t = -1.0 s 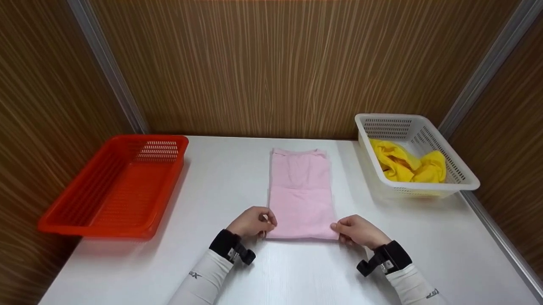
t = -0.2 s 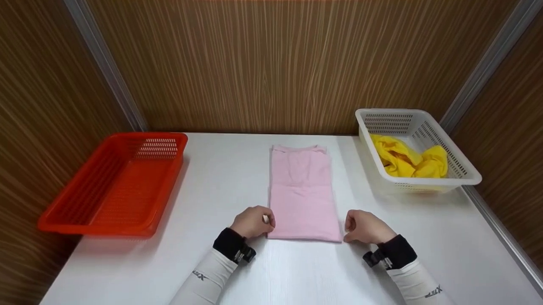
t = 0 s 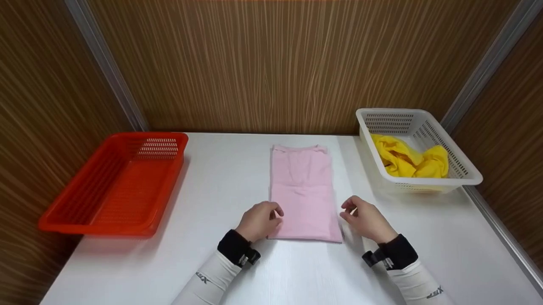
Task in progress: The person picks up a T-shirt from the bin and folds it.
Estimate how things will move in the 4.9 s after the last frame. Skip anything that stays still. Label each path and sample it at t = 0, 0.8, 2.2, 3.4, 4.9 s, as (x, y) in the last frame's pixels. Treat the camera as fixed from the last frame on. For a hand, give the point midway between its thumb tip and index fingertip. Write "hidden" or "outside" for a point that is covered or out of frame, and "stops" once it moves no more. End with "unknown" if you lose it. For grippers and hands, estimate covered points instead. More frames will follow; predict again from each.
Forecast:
left hand: (286, 220) (294, 231) (280, 231) (283, 172) (266, 174)
right hand: (346, 213) (317, 228) (331, 230) (330, 173) (337, 178)

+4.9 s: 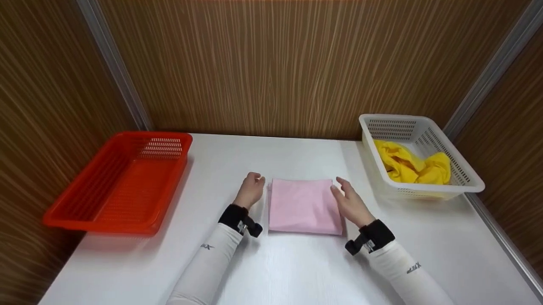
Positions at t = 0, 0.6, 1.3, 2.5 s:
left hand: (269, 176) (303, 230) (297, 232) unknown
right hand: (339, 182) (318, 233) (316, 234) unknown

